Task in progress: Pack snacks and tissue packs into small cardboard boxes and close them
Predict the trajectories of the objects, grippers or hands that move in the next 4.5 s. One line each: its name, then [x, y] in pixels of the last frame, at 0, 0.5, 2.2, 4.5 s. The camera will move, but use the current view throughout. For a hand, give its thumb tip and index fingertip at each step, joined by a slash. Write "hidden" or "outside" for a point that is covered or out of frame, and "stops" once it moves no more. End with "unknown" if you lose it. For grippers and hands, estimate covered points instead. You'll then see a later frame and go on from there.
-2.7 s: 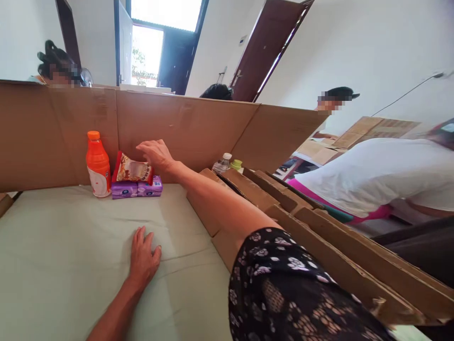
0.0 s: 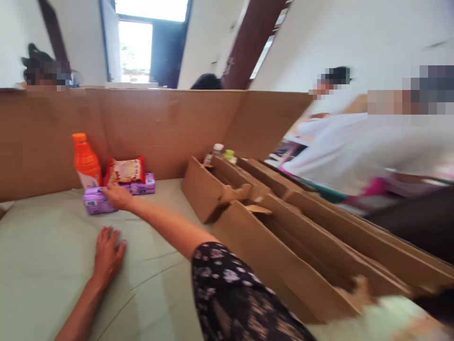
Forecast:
flat white and orange snack pouch: hidden hidden [265, 133] [169, 199]
left hand: [118, 241]/[117, 234] [129, 237]/[128, 226] [158, 214]/[154, 209] [140, 189]/[136, 174]
right hand: [106, 201]/[100, 192] [245, 184]/[234, 187] [286, 155]/[264, 165] [240, 176]/[241, 172]

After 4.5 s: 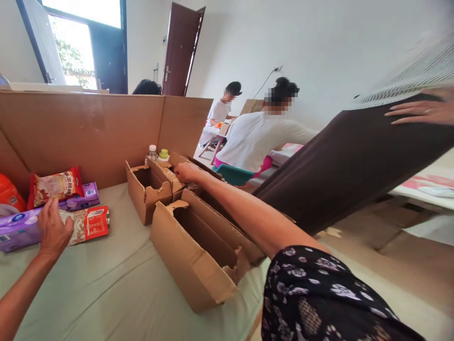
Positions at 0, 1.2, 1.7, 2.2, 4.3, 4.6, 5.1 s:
large rice cracker bag: hidden hidden [181, 173] [173, 164] [94, 201] [21, 276] [9, 264]
left hand: [72, 212]/[66, 196] [176, 193]/[175, 183] [179, 194]/[176, 186] [176, 195]/[179, 178] [63, 288]/[74, 279] outside/[3, 326] [38, 300]/[33, 273]

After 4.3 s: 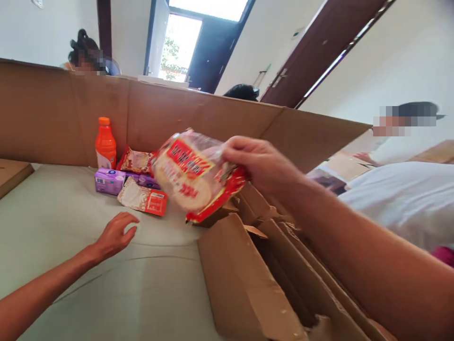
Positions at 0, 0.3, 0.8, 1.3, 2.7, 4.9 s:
large rice cracker bag: [196, 175] [115, 203] [116, 191] stops
small red and cream snack bag: hidden hidden hidden hidden outside [145, 176]
left hand: [135, 227]/[141, 226] [88, 236]/[95, 226] [109, 225]/[110, 207] unknown
right hand: [218, 154]/[225, 161] [122, 183]/[123, 187] [237, 165]/[229, 161] [436, 269]/[413, 261] outside unknown

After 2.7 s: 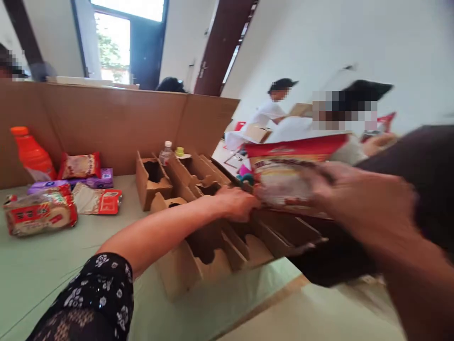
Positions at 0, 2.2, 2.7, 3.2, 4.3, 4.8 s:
small red and cream snack bag: [294, 176] [88, 187] stops
red and white snack bag: hidden hidden hidden [218, 158] [40, 184] [40, 184]
small cardboard box with torn flaps: [192, 251] [192, 251] [192, 251] [192, 251] [192, 251] [173, 238]
left hand: [246, 213]/[255, 211] [119, 223]/[124, 221] [118, 224]/[123, 222] [119, 216]/[122, 217] [34, 255]/[39, 238] [49, 253]/[41, 232]

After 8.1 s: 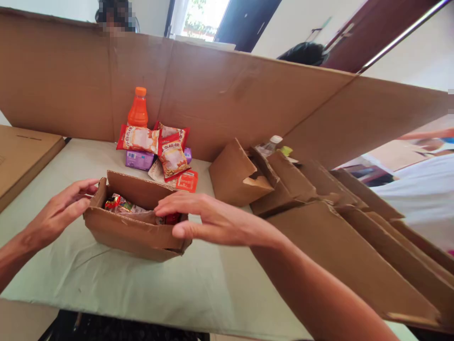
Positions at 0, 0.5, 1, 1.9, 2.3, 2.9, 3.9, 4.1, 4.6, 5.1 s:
small cardboard box with torn flaps: [138, 223] [143, 222] [149, 222] [143, 221] [148, 237] [31, 164] hidden hidden hidden hidden
small cardboard box: [239, 175] [239, 175] [239, 175] [239, 175] [239, 175] [239, 175] [239, 175] [239, 175] [251, 165] [204, 232]
left hand: [90, 197]/[99, 183] [98, 222]/[103, 205] [99, 229]/[110, 226] [110, 207]/[123, 191] [117, 278]/[122, 228] [10, 186]/outside unknown
right hand: [165, 234]/[152, 223] [177, 253]/[167, 255] [224, 267]/[214, 237] [168, 264]/[165, 224] [191, 242]/[180, 218] [80, 153]/[80, 128] [91, 205]/[89, 197] [114, 196]/[114, 189] [251, 165]/[254, 161] [282, 278]/[255, 269]

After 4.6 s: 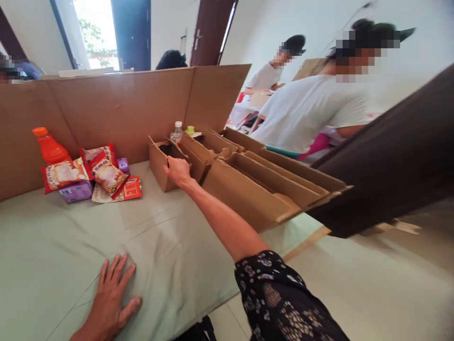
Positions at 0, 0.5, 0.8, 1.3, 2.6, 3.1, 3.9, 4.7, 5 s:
red and white snack bag: [66, 173] [66, 173] [66, 173] [66, 173] [54, 165] [99, 247] [104, 251] hidden hidden
small cardboard box: [167, 164] [140, 248] [105, 270] [115, 268] [112, 252] [108, 246] [110, 250] [118, 254] [80, 274]
left hand: [132, 294]/[134, 267] [94, 308]/[78, 261] [50, 326]/[59, 299] [53, 329]/[52, 336] [54, 290]/[63, 297] [57, 288]/[63, 297] [70, 278]/[65, 256] [84, 290]/[90, 259] [36, 339]/[32, 307]
right hand: [165, 165]/[167, 160] [190, 259]/[176, 262] [147, 279]/[125, 286] [134, 275]/[148, 269] [77, 168]/[76, 167] [125, 238]/[128, 242] [145, 229]/[134, 237] [145, 241]/[137, 237] [100, 244]/[95, 245]

